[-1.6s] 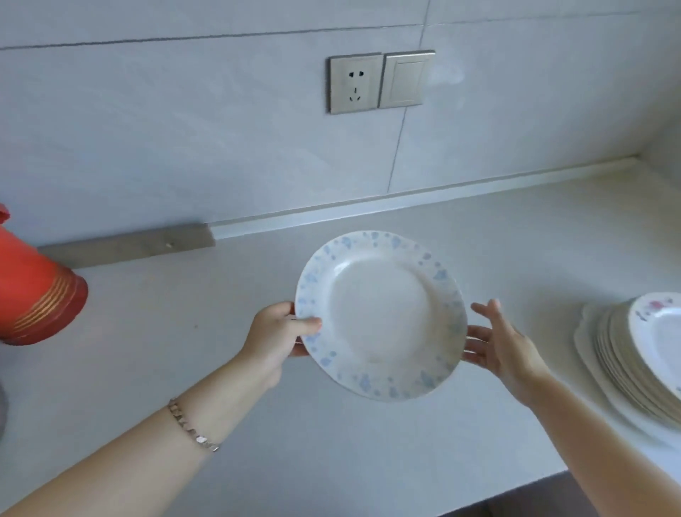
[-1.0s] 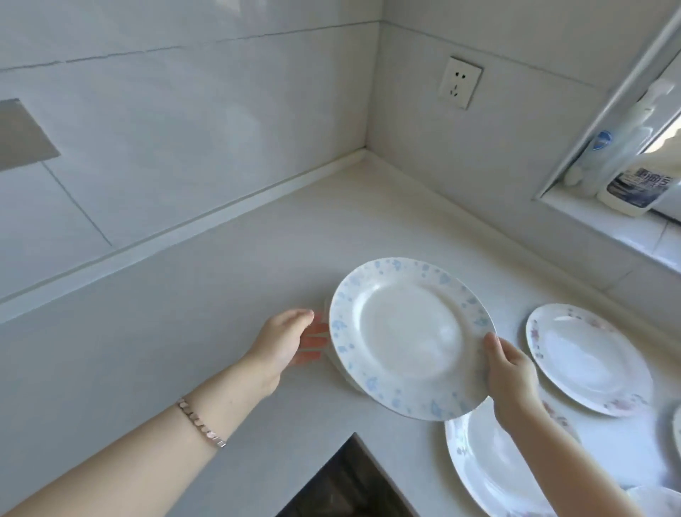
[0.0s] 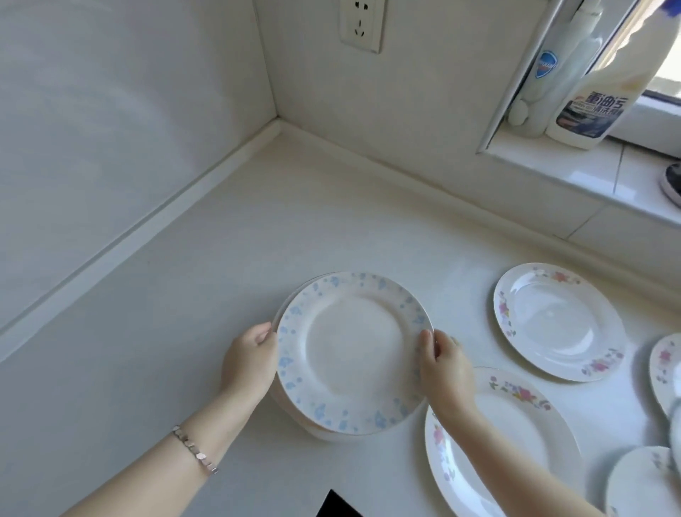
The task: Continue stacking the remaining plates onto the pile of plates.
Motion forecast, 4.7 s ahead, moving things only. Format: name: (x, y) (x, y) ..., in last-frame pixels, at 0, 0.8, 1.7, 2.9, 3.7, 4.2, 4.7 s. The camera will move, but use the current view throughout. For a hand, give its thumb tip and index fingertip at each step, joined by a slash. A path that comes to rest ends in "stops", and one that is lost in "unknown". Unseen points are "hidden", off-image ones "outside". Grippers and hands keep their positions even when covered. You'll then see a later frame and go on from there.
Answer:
white plate with pink flowers: (511, 442) (511, 442) (566, 454) (652, 405) (532, 360) (472, 335) (360, 350)
white plate with pink flowers: (559, 322) (559, 322) (559, 322) (482, 275) (334, 331) (337, 348) (289, 308)
left hand: (271, 336)/(271, 350) (309, 317)/(285, 287) (477, 354)/(482, 349) (411, 282)/(425, 289) (270, 336)/(277, 345) (278, 355)/(258, 382) (267, 319)/(271, 308)
right hand: (430, 331)/(428, 361) (446, 346)/(434, 359) (664, 457)/outside outside (634, 386)/(642, 400) (563, 356)/(563, 360) (433, 353)/(432, 364)

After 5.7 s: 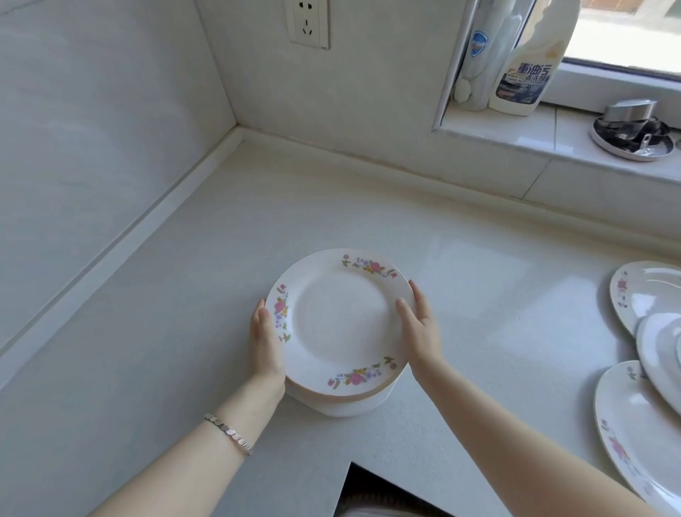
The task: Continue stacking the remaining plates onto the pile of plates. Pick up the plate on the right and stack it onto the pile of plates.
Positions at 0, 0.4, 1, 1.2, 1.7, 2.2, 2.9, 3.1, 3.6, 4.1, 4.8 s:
white plate with pink flowers: (665, 357) (665, 357) (665, 357) (665, 357) outside outside (631, 309) (536, 286) (501, 269) (467, 260) (365, 321)
white plate with pink flowers: (644, 437) (644, 437) (644, 437) (644, 437) (644, 437) (667, 446) (434, 316) (339, 315) (332, 314) (339, 321) (279, 301)
left hand: (265, 305)/(266, 297) (311, 292)/(303, 273) (628, 386)/(640, 390) (650, 405)/(661, 410) (609, 405)/(611, 405) (610, 407)/(617, 420) (357, 303)/(375, 317) (263, 309)/(272, 322) (263, 302)/(259, 319) (272, 313)/(259, 335) (265, 311)/(265, 292)
right hand: (398, 299)/(407, 278) (430, 329)/(423, 331) outside outside outside outside outside (607, 322)/(603, 318) (542, 301)/(553, 295) (507, 284)/(518, 277) (418, 312)/(424, 309)

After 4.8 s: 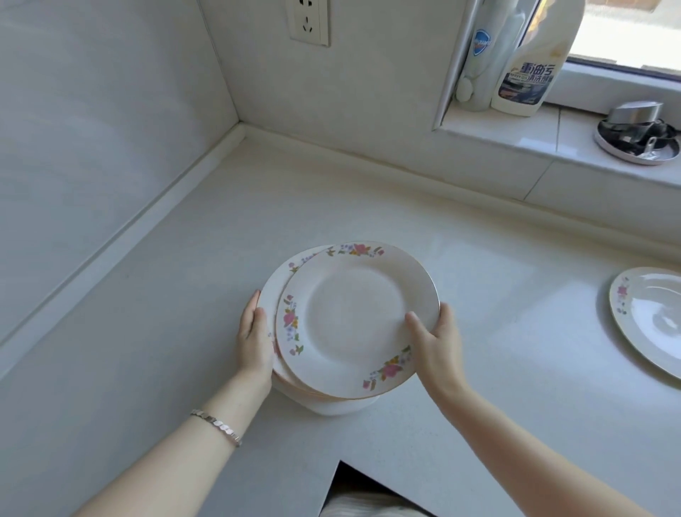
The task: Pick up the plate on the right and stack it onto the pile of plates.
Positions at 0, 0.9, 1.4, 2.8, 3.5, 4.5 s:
white plate with pink flowers: (358, 320) (333, 318) (289, 308) stops
white plate with pink flowers: (660, 320) (660, 320) (660, 320) outside outside (220, 249)
white plate with blue pattern: outside outside outside outside outside (372, 317)
left hand: (258, 308)/(258, 289) (257, 299)/(259, 281) (470, 313)/(499, 320) outside (680, 329)/outside (203, 301)/(196, 276)
right hand: (408, 313)/(414, 309) (397, 296)/(402, 277) (551, 353)/(531, 358) outside outside (427, 331)/(424, 328)

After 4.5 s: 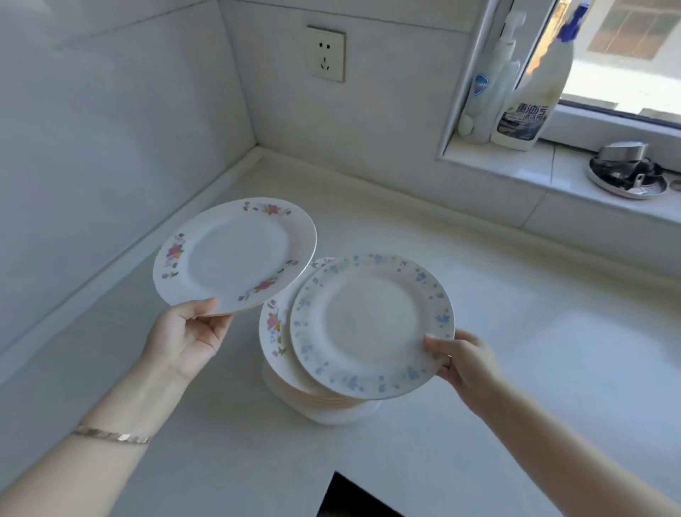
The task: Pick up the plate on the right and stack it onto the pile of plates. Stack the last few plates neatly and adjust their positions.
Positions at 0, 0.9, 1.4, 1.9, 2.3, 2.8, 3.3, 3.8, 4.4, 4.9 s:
white plate with pink flowers: (235, 256) (260, 272) (325, 297) (330, 329) (335, 324) (333, 322) (319, 315) stops
white plate with blue pattern: (371, 325) (333, 329) (332, 383) (332, 383) hidden hidden hidden hidden hidden hidden
left hand: (216, 303)/(212, 279) (227, 321)/(231, 294) (265, 312)/(275, 305) (270, 334)/(252, 360) (271, 325)/(264, 315) (257, 308)/(261, 299) (441, 307)/(457, 304) outside outside outside
right hand: (423, 342)/(420, 339) (383, 328)/(396, 317) (383, 280)/(383, 284) (383, 315)/(403, 307) (385, 313)/(405, 295) (394, 296)/(399, 285) (527, 379)/(517, 379) outside outside outside

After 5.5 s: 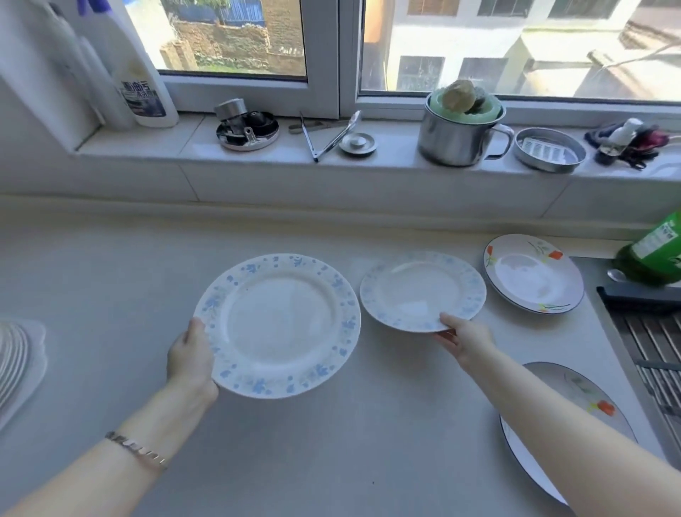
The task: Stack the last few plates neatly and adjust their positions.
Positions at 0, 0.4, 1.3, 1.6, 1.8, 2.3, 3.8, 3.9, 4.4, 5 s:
white plate with blue pattern: (277, 325) (96, 296) outside outside outside outside hidden hidden hidden hidden
white plate with blue pattern: (422, 291) (311, 283) (65, 255) (18, 259) outside outside outside outside stops
dark-rimmed plate with orange tulips: (569, 421) (569, 421) (569, 421) (569, 421) (569, 421) (569, 421) (569, 421) (569, 421) (569, 421) (552, 436)
left hand: (200, 320)/(213, 320) outside outside outside outside outside outside outside (163, 320)/(184, 317) (442, 354)/(458, 358)
right hand: (436, 319)/(438, 314) (330, 312)/(329, 311) (52, 284)/(55, 283) (13, 289)/(11, 287) outside outside outside outside (295, 387)/(308, 379) (612, 410)/(615, 435)

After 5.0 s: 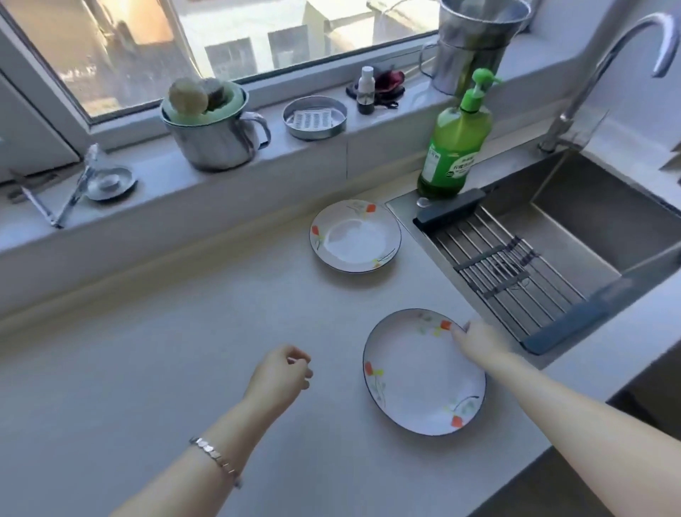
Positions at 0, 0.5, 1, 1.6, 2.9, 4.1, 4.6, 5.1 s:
dark-rimmed plate with orange tulips: (424, 371) (421, 303) (404, 258) (160, 382) outside outside outside outside
dark-rimmed plate with orange tulips: (355, 236) (355, 236) (321, 257) (78, 490) outside outside hidden hidden
left hand: (296, 365)/(310, 363) (329, 273)/(331, 283) (300, 282)/(305, 277) outside/(17, 490) unknown
right hand: (451, 324)/(461, 343) (448, 272)/(461, 292) (438, 228)/(443, 257) (218, 294)/(238, 318) outside outside outside outside

